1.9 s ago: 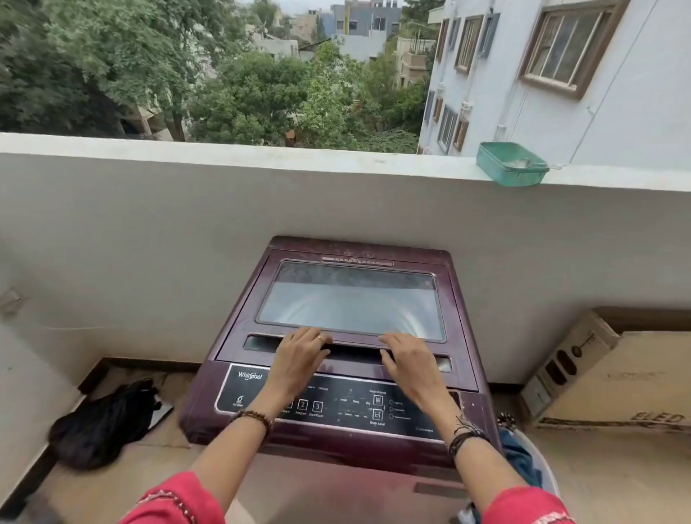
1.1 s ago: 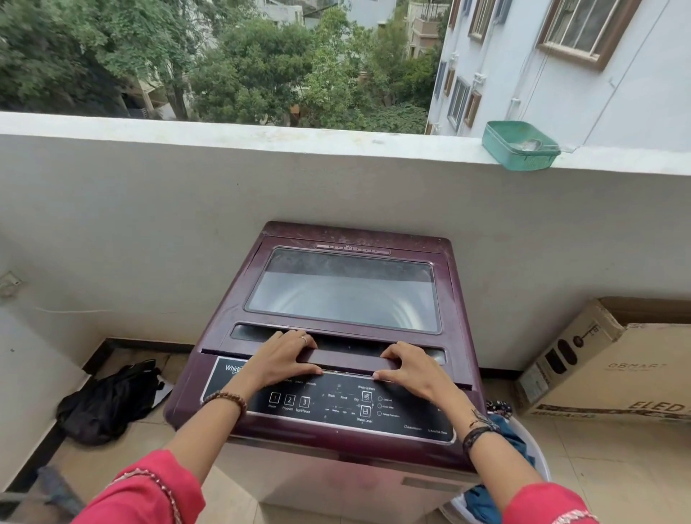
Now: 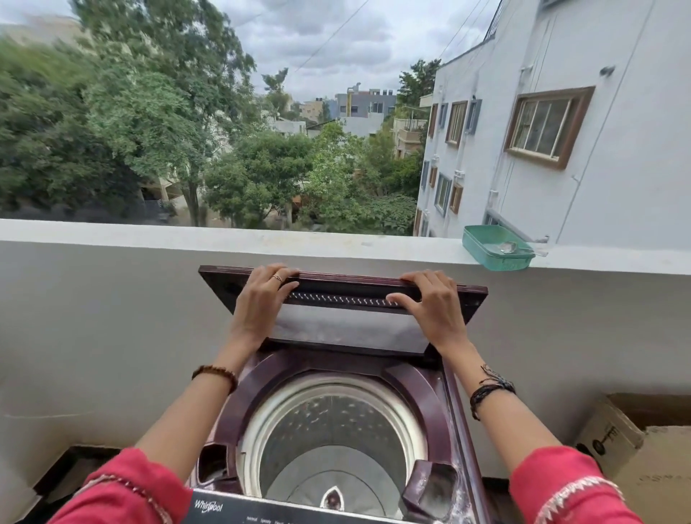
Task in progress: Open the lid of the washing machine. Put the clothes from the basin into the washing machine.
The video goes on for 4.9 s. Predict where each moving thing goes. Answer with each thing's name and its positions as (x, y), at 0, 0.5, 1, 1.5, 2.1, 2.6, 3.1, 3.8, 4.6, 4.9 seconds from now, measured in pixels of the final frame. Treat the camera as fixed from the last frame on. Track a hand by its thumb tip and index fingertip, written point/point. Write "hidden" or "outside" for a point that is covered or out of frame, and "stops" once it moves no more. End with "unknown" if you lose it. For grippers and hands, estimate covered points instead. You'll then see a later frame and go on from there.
washing machine lid with glass window: (343, 316) (351, 295) (353, 296) (353, 301) (354, 300) (331, 287) stops
left hand: (293, 287)/(292, 273) (314, 251)/(310, 222) (322, 239)/(319, 211) (327, 237)/(324, 212) (325, 246)/(322, 211) (375, 347)/(376, 307) (512, 454)/(513, 409) outside outside outside
right hand: (392, 300)/(405, 284) (392, 243)/(405, 232) (389, 227)/(402, 218) (388, 226)/(402, 220) (387, 240)/(403, 215) (395, 329)/(405, 298) (531, 471)/(533, 423) outside outside outside

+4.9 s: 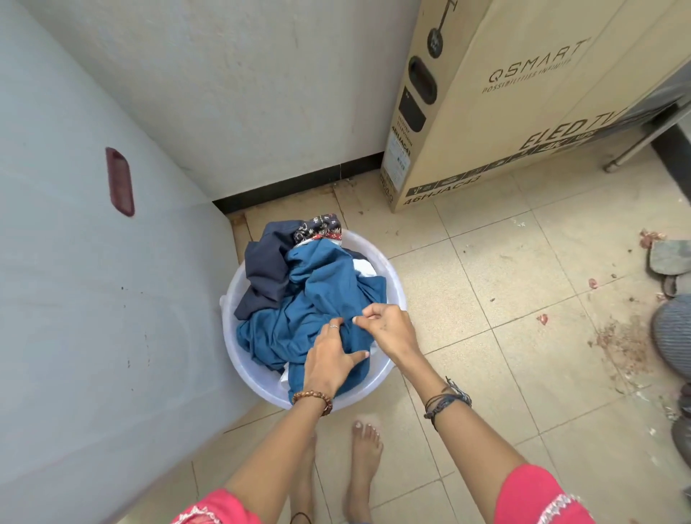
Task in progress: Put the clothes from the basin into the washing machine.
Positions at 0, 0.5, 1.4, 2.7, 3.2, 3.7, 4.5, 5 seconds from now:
teal blue shirt: (315, 308) (288, 310) hidden hidden hidden hidden hidden hidden
left hand: (365, 346)/(342, 321) (242, 263)/(254, 264) unknown
right hand: (352, 319)/(360, 324) (348, 328)/(326, 295) unknown

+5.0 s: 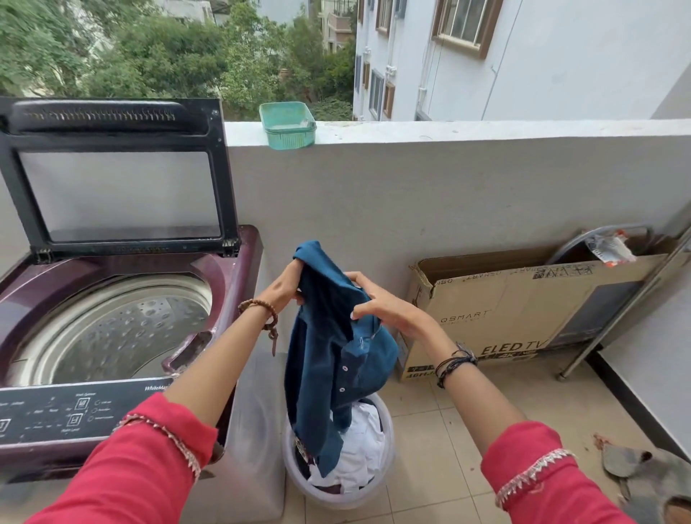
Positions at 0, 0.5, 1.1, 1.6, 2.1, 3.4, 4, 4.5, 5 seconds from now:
teal blue shirt: (333, 351) (328, 332) (348, 341) (356, 330) (321, 298) outside outside outside (27, 268)
left hand: (304, 256)/(315, 271) (319, 238)/(323, 236) (304, 278)/(296, 255) (284, 253)/(285, 255) (293, 211)/(304, 203) outside outside outside (20, 189)/(33, 197)
right hand: (350, 316)/(336, 285) (373, 287)/(359, 281) (394, 281)/(399, 286) (389, 266)/(392, 272) (356, 199)/(352, 212) outside outside (19, 112)/outside (64, 161)/(56, 169)

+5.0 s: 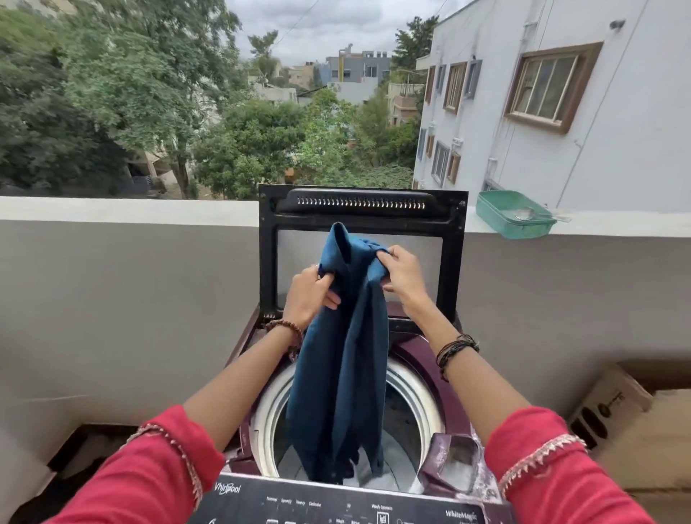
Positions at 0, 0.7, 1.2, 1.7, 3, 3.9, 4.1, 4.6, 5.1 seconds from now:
teal blue shirt: (343, 357) (344, 410) (361, 447) stops
left hand: (329, 274)/(334, 281) (312, 379)/(314, 366) (369, 382)/(373, 389) (559, 404)/(565, 407) outside outside outside (586, 507)/(587, 515) (599, 476)/(610, 483)
right hand: (379, 253)/(378, 262) (377, 367)/(381, 369) (391, 371)/(385, 379) (589, 418)/(583, 424) outside outside outside outside outside

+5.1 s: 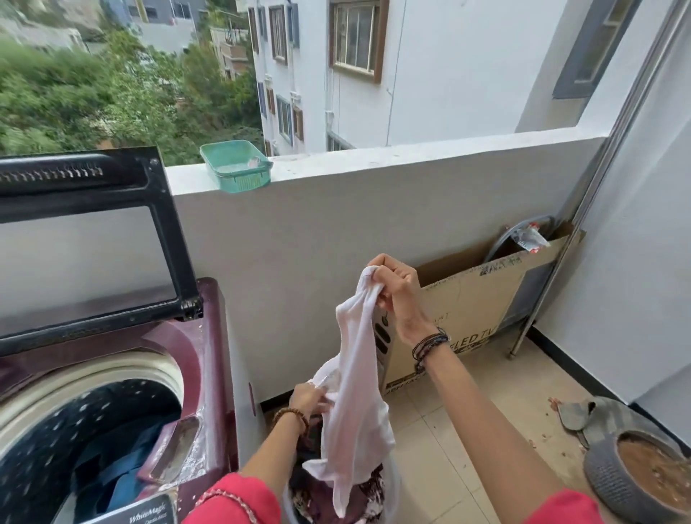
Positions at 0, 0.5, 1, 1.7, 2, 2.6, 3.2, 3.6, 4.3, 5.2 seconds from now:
white tank top: (352, 400) (338, 364) (236, 295) outside outside outside outside outside (72, 449) (112, 463)
left hand: (324, 392)/(326, 395) (288, 235)/(299, 244) (93, 175)/(64, 101) outside unknown
right hand: (367, 274)/(369, 282) (365, 234)/(361, 230) (228, 159)/(178, 97) outside outside outside outside outside outside (206, 340)/(210, 344)

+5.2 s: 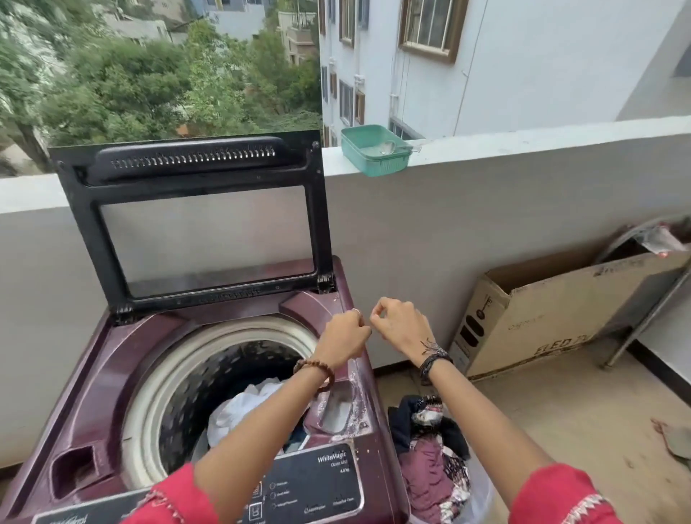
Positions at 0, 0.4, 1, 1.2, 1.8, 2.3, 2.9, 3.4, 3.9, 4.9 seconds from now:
dusty pink garment: (426, 475) (426, 475) (426, 475) (426, 475) (428, 471) (437, 459) (484, 423) (486, 360) (450, 337) (151, 281)
left hand: (360, 331)/(366, 337) (447, 353)/(445, 353) (430, 416)/(433, 425) (426, 446)/(430, 453) (419, 477)/(423, 467) (418, 451)/(418, 452) (460, 375)/(462, 380) (503, 323)/(478, 308) (404, 212)/(415, 235) (105, 121)/(120, 112)
right hand: (374, 314)/(373, 318) (481, 350)/(475, 356) (482, 426)/(482, 437) (472, 454)/(470, 462) (431, 475)/(438, 472) (446, 454)/(461, 460) (485, 393)/(491, 393) (490, 342)/(487, 342) (422, 289)/(436, 262) (122, 136)/(138, 158)

